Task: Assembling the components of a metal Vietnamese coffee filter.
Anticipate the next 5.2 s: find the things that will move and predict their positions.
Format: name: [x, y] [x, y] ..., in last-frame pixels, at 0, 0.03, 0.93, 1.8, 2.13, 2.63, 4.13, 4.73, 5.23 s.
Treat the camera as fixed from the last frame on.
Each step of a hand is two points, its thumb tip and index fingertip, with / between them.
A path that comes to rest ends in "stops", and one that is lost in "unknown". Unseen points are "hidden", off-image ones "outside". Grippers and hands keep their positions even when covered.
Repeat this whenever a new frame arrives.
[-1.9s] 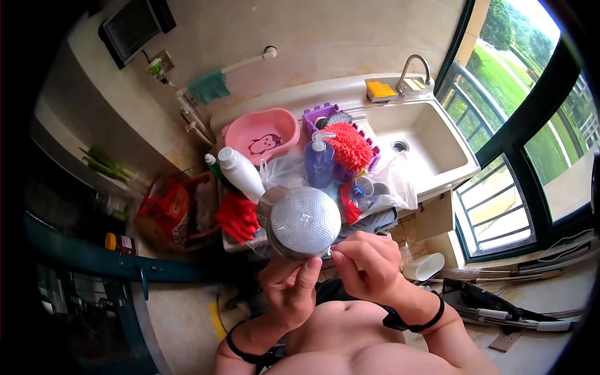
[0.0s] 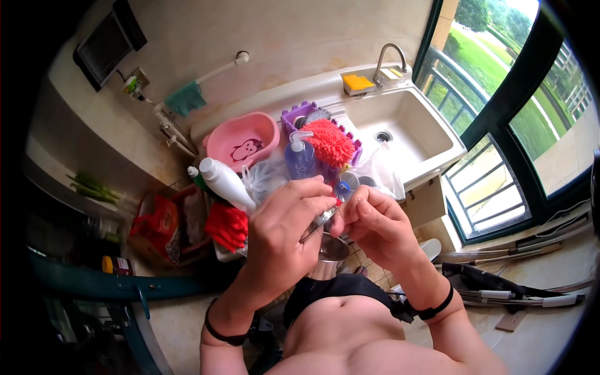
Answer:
two-part perforated steel filter: [322, 239] [323, 239] [327, 227] [336, 190] [324, 202] [310, 207] [335, 211] [331, 218] [311, 224]
left hand: [321, 217]/[329, 201] [323, 219]/[331, 203] [328, 204]/[330, 195] [341, 225]/[321, 153] [348, 233]/[342, 184] [295, 210]/[325, 177] [317, 200]/[352, 183] [300, 209]/[351, 187] [319, 271]/[308, 164]
right hand: [365, 200]/[357, 214] [366, 200]/[359, 215] [365, 192]/[355, 205] [381, 203]/[368, 205] [376, 202]/[362, 209] [359, 232]/[344, 227] [367, 228]/[374, 217] [367, 235]/[371, 228] [379, 227]/[362, 241]

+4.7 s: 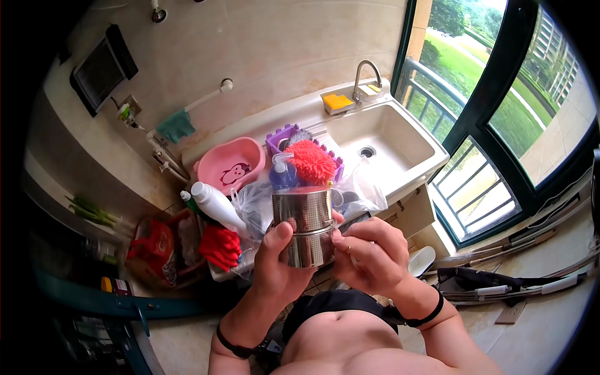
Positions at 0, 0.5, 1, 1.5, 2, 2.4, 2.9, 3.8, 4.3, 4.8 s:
two-part perforated steel filter: [305, 227] [286, 232] [289, 234] [295, 227] [297, 228] [295, 232] [299, 231] [307, 210] [295, 223] [300, 223]
left hand: [276, 220]/[322, 199] [294, 272]/[282, 182] [289, 294]/[295, 182] [286, 270]/[299, 170] [283, 265]/[303, 180] [295, 280]/[295, 184] [295, 267]/[299, 195] [283, 198]/[304, 185] [285, 234]/[292, 190] [287, 234]/[303, 195]
right hand: [339, 241]/[340, 232] [349, 232]/[335, 246] [337, 248]/[332, 267] [335, 243]/[337, 252] [333, 252]/[348, 249] [331, 255]/[341, 254] [344, 243]/[350, 239] [340, 213]/[350, 212] [332, 234]/[336, 230] [338, 225]/[349, 225]

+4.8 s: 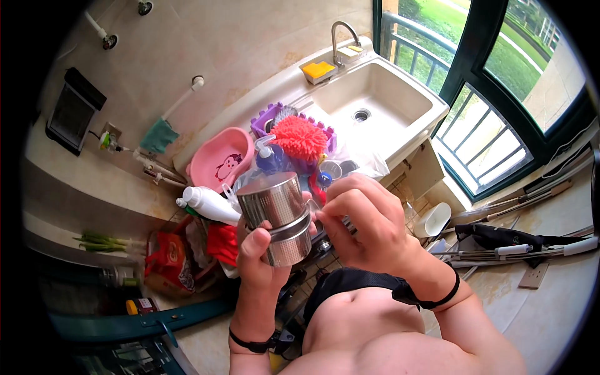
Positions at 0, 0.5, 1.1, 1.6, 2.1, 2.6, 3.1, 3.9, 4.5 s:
two-part perforated steel filter: [277, 217] [282, 207] [276, 213] [279, 225] [284, 211] [305, 233] [305, 235] [297, 231] [299, 247]
left hand: [261, 234]/[281, 183] [264, 199]/[282, 180] [267, 208]/[271, 189] [276, 235]/[274, 182] [306, 217]/[251, 178] [290, 203]/[287, 190] [285, 204]/[284, 196] [288, 227]/[284, 222] [299, 228]/[294, 222]
right hand: [322, 211]/[332, 210] [316, 192]/[329, 200] [319, 218]/[314, 207] [319, 216]/[330, 212] [318, 207]/[319, 200] [310, 210]/[312, 207] [320, 217]/[307, 201] [310, 240]/[321, 235] [308, 252]/[313, 248]

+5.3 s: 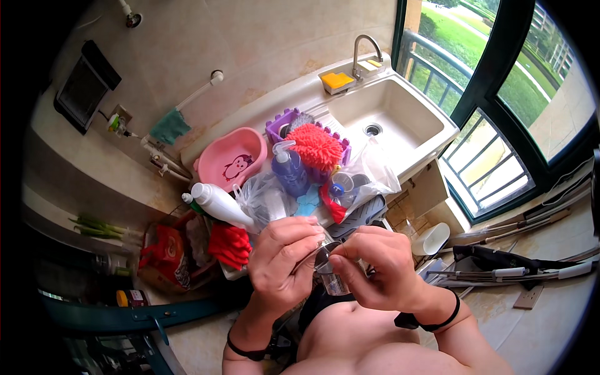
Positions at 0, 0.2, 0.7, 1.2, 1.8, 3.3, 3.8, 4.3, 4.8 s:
two-part perforated steel filter: [325, 261] [326, 259] [329, 257] [323, 245] [320, 249] [343, 248] [347, 251] [339, 254] [297, 268]
left hand: [321, 241]/[321, 234] [323, 240]/[320, 231] [323, 238]/[324, 229] [321, 245]/[314, 237] [322, 255]/[303, 240] [340, 275]/[341, 268] [337, 279]/[340, 273] [330, 279]/[331, 277] [289, 285]/[295, 284]
right hand: [334, 258]/[341, 255] [337, 257]/[343, 257] [336, 261]/[343, 258] [334, 270]/[335, 262] [332, 273]/[330, 267] [348, 285]/[326, 213] [352, 281]/[338, 218] [343, 275]/[335, 226] [316, 205]/[311, 198]

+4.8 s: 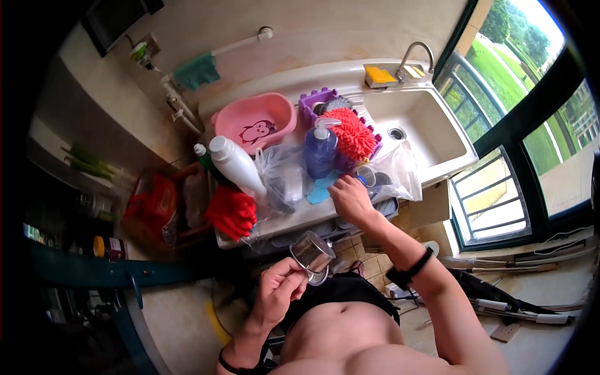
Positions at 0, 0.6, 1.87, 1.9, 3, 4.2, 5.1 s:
two-part perforated steel filter: [312, 255] [289, 246] [286, 186] [287, 185] [305, 209] [312, 219] [322, 201]
small light blue cloth: [322, 188] [327, 173] [302, 178] [302, 175] [297, 176] [338, 246] [347, 241]
left hand: [300, 272]/[307, 272] [283, 260]/[290, 263] [291, 211]/[294, 210] [292, 211]/[295, 209] [314, 242]/[326, 225] [314, 260]/[327, 242] [330, 240]/[332, 214]
right hand: [333, 192]/[330, 183] [334, 173]/[334, 173] [314, 200]/[308, 191] [315, 204]/[308, 194] [338, 231]/[344, 217] [342, 256]/[319, 195] [339, 231]/[346, 166]

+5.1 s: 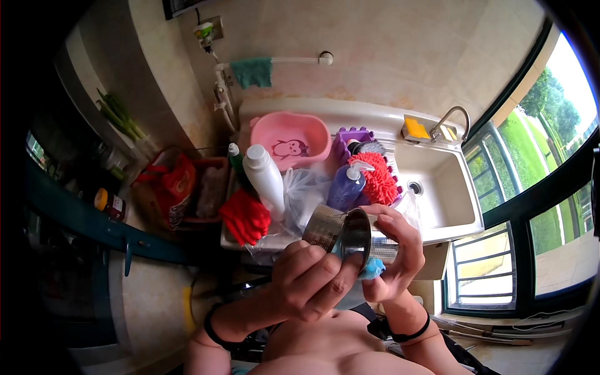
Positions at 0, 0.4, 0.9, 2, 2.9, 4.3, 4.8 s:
two-part perforated steel filter: [350, 238] [349, 234] [346, 233] [358, 227] [344, 221] [366, 234] [372, 228]
small light blue cloth: [364, 278] [363, 273] [352, 273] [362, 264] [381, 230] [395, 241] [402, 231]
left hand: [345, 273]/[355, 252] [348, 267]/[359, 250] [326, 258]/[349, 243] [333, 255]/[354, 240] [320, 230]/[326, 232] [339, 251]/[338, 251] [341, 254]/[338, 247]
right hand: [356, 267]/[380, 215] [364, 263]/[368, 207] [358, 258]/[353, 210] [362, 266]/[376, 203] [388, 231]/[395, 219] [363, 259]/[393, 252] [360, 260]/[395, 253]

